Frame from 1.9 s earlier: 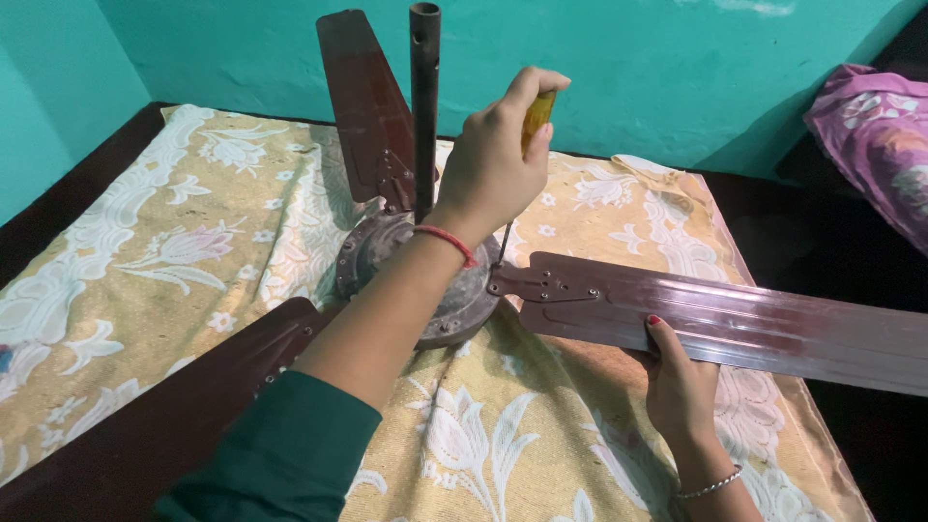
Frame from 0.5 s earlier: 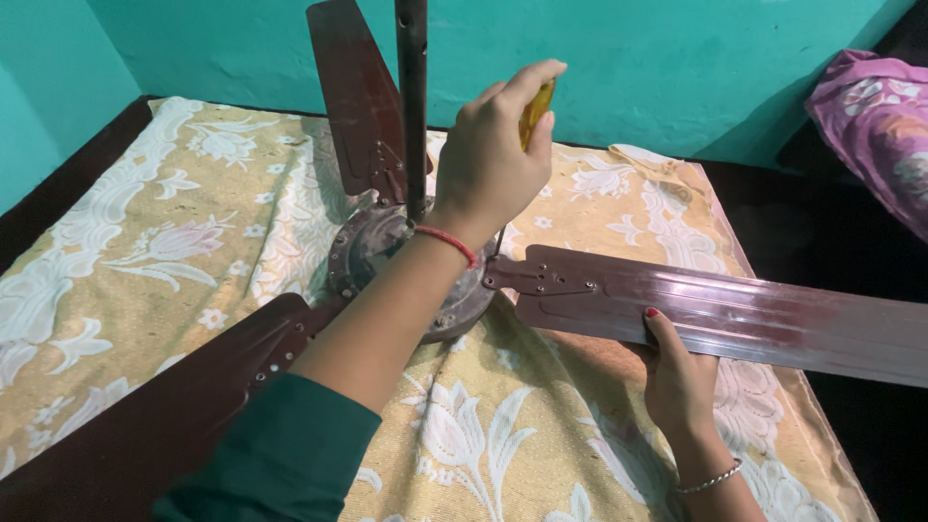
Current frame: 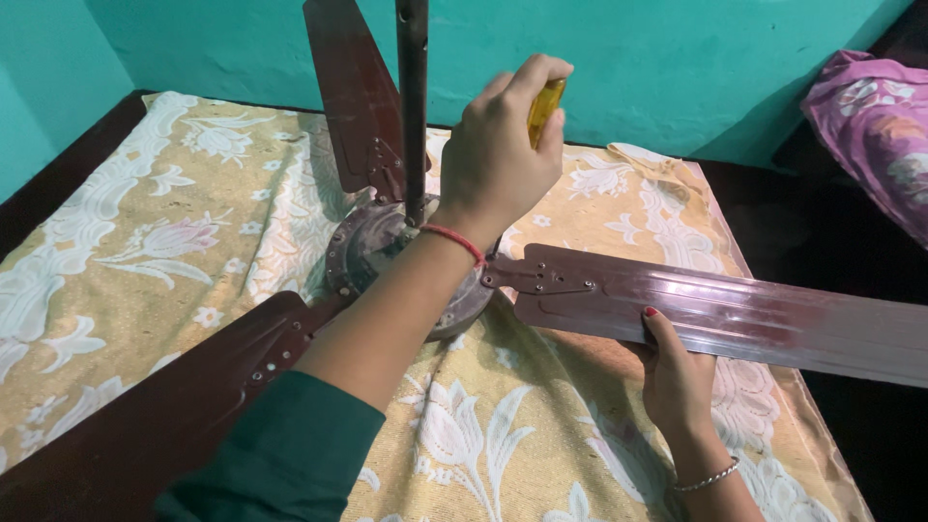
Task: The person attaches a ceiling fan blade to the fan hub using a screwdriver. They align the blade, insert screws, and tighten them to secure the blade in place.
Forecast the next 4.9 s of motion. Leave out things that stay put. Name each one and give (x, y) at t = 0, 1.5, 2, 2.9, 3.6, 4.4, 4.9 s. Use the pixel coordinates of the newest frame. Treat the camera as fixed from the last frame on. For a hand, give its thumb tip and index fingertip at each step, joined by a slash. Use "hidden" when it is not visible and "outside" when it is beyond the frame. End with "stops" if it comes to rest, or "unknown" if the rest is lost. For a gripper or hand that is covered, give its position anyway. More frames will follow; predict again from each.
yellow-handled screwdriver: (535, 133) (520, 116) (537, 108) (514, 100) (556, 132) (499, 187) (519, 203)
glossy maroon fan blade: (725, 315) (717, 313) (713, 314) (731, 316) (726, 320) (730, 312) (677, 308)
left hand: (559, 113)/(563, 70) (551, 99)/(541, 42) (564, 103)/(565, 55) (536, 52)/(529, 121) (591, 100)/(570, 145) (506, 215)/(486, 183) (507, 232)/(513, 217)
right hand: (654, 315)/(653, 302) (656, 313)/(654, 305) (658, 315)/(649, 310) (655, 313)/(646, 310) (653, 317)/(648, 313) (735, 328)/(889, 375) (502, 202)/(479, 126)

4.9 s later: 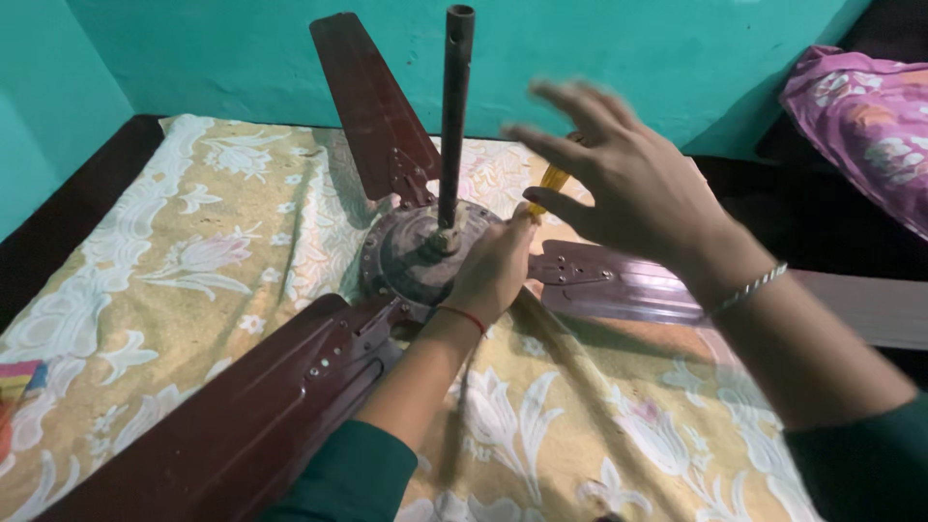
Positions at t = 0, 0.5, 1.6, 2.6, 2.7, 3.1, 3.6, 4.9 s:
yellow-handled screwdriver: (542, 200) (545, 178) (564, 170) (544, 173) (534, 173) (526, 156) (520, 181) (556, 200)
left hand: (533, 227)/(537, 213) (520, 240)/(522, 225) (506, 241)/(515, 224) (528, 251)/(521, 219) (524, 249)/(518, 230) (518, 236)/(514, 237) (527, 221)/(521, 226) (530, 228)/(523, 223)
right hand: (538, 198)/(517, 130) (555, 192)/(547, 184) (575, 186)/(567, 173) (554, 196)/(550, 178) (544, 193)/(547, 175) (538, 180)/(537, 160) (534, 194)/(534, 171) (562, 212)/(605, 196)

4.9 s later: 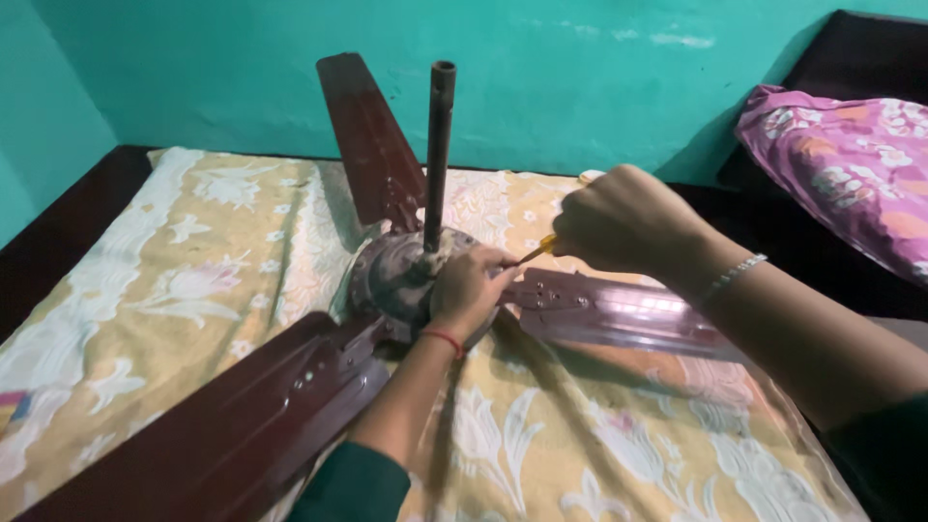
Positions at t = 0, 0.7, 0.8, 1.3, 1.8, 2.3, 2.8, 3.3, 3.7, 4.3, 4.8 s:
yellow-handled screwdriver: (548, 244) (531, 403) (536, 395) (536, 386) stops
glossy maroon fan blade: (689, 320) (716, 338) (716, 338) (716, 338) (716, 338) (716, 338) (716, 338) (716, 338) (716, 338) (716, 338) (699, 348)
ceiling fan hub with downrod and blades: (422, 277) (440, 282) stops
left hand: (522, 266)/(515, 261) (484, 403)/(474, 388) (493, 387)/(481, 370) (507, 340)/(505, 321) (501, 333)/(501, 326) (502, 332)/(501, 326) (501, 331)/(500, 326) (486, 357)/(497, 302) (486, 340)/(493, 305) (504, 344)/(498, 302) (501, 338)/(499, 299)
right hand: (553, 253)/(592, 239) (553, 416)/(554, 398) (566, 397)/(565, 381) (556, 320)/(555, 304) (549, 302)/(545, 283) (577, 353)/(565, 327) (602, 402)/(589, 377) (598, 379)/(580, 352) (603, 366)/(585, 347) (594, 295)/(566, 273) (538, 364)/(537, 275)

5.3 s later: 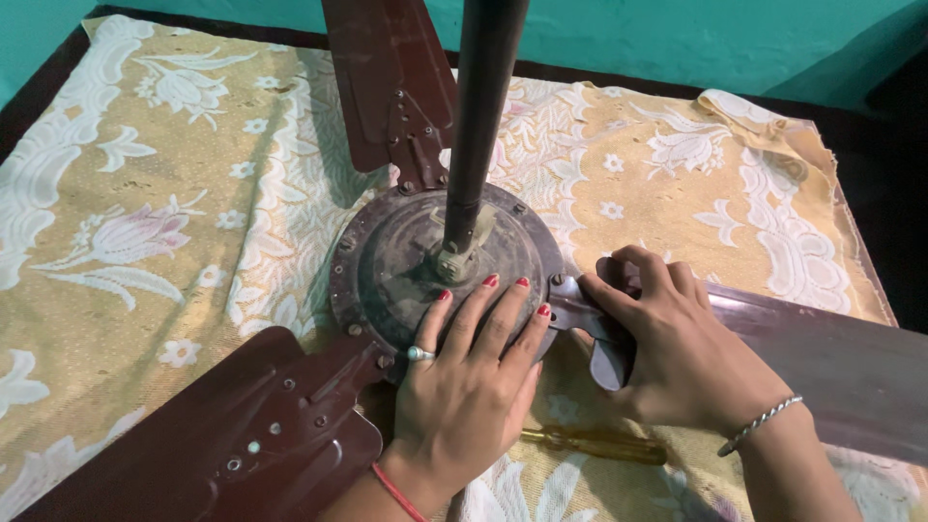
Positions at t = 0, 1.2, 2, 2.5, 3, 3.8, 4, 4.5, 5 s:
right hand: (611, 397)/(589, 272) (597, 395)/(589, 272) (596, 400)/(590, 270) (595, 401)/(591, 271) (592, 403)/(592, 272) (606, 418)/(589, 278) (600, 413)/(592, 279) (596, 408)/(589, 276) (611, 409)/(586, 277)

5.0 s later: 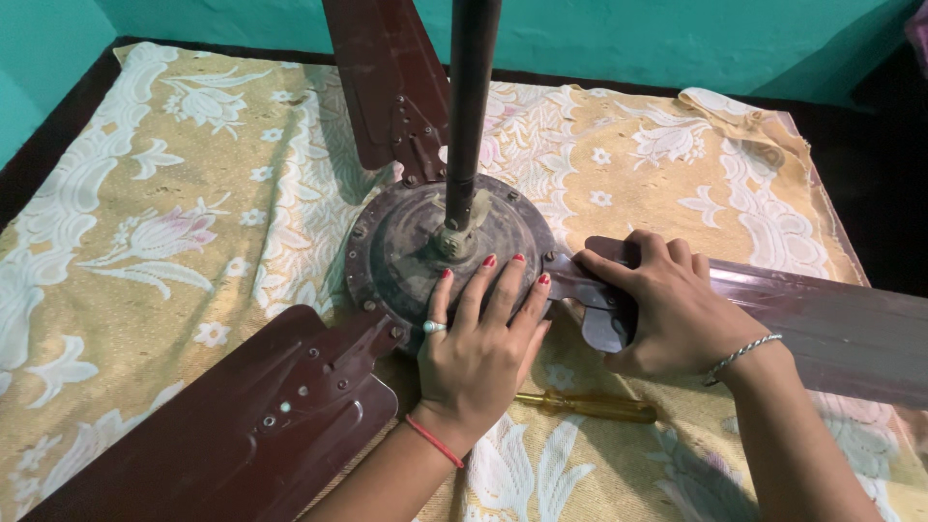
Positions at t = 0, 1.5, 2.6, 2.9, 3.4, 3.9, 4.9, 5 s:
yellow-handled screwdriver: (571, 403) (563, 334) (455, 290) (463, 287) (457, 289) (466, 296) (603, 181) (601, 177)
glossy maroon fan blade: (798, 326) (797, 338) (798, 362) (806, 356) (800, 360) (813, 363) (866, 358) (865, 357)
left hand: (544, 325)/(541, 282) (546, 352)/(539, 313) (467, 305)/(447, 273) (472, 304)/(451, 273) (467, 304)/(447, 271) (477, 312)/(451, 271) (613, 184)/(634, 74) (611, 182)/(629, 74)
right hand: (606, 370)/(579, 253) (582, 292)/(570, 267) (546, 301)/(549, 281) (549, 300)/(552, 279) (545, 308)/(556, 272) (554, 312)/(556, 283) (603, 378)/(639, 255) (600, 377)/(638, 255)

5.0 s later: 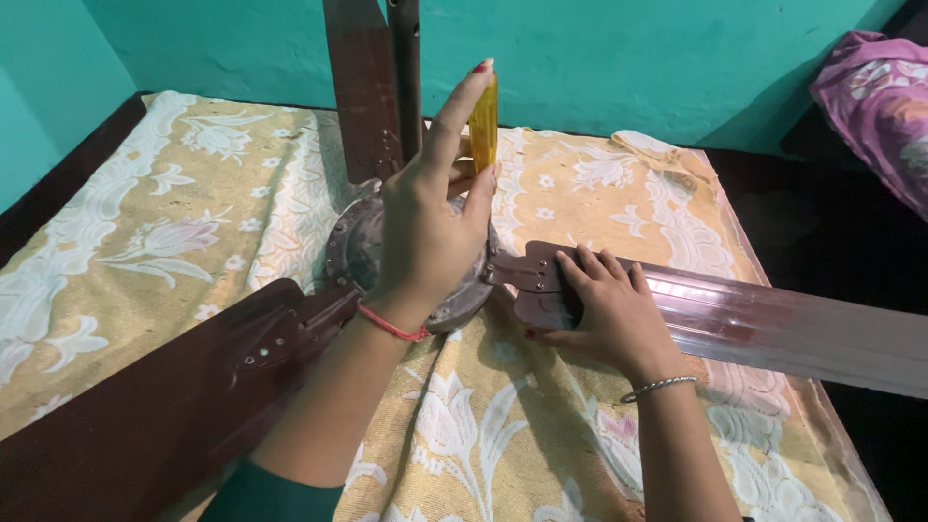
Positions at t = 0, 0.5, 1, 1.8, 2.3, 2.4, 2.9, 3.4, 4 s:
yellow-handled screwdriver: (484, 157) (483, 154) (487, 152) (501, 159) (494, 174) (477, 181) (404, 176) (430, 209) (430, 217)
glossy maroon fan blade: (728, 318) (725, 320) (724, 319) (727, 318) (724, 316) (718, 315) (683, 311) (675, 304) (675, 306)
left hand: (497, 164)/(476, 83) (508, 159)/(465, 71) (515, 157)/(471, 65) (519, 163)/(492, 67) (515, 172)/(506, 103) (500, 174)/(481, 105) (423, 183)/(377, 114) (451, 217)/(415, 160) (454, 220)/(421, 166)
right hand: (531, 346)/(562, 248) (530, 342)/(561, 247) (531, 342)/(562, 247) (535, 344)/(563, 247) (505, 339)/(547, 244) (498, 303)/(500, 255) (496, 283)/(491, 270) (501, 275)/(496, 261) (499, 283)/(491, 274)

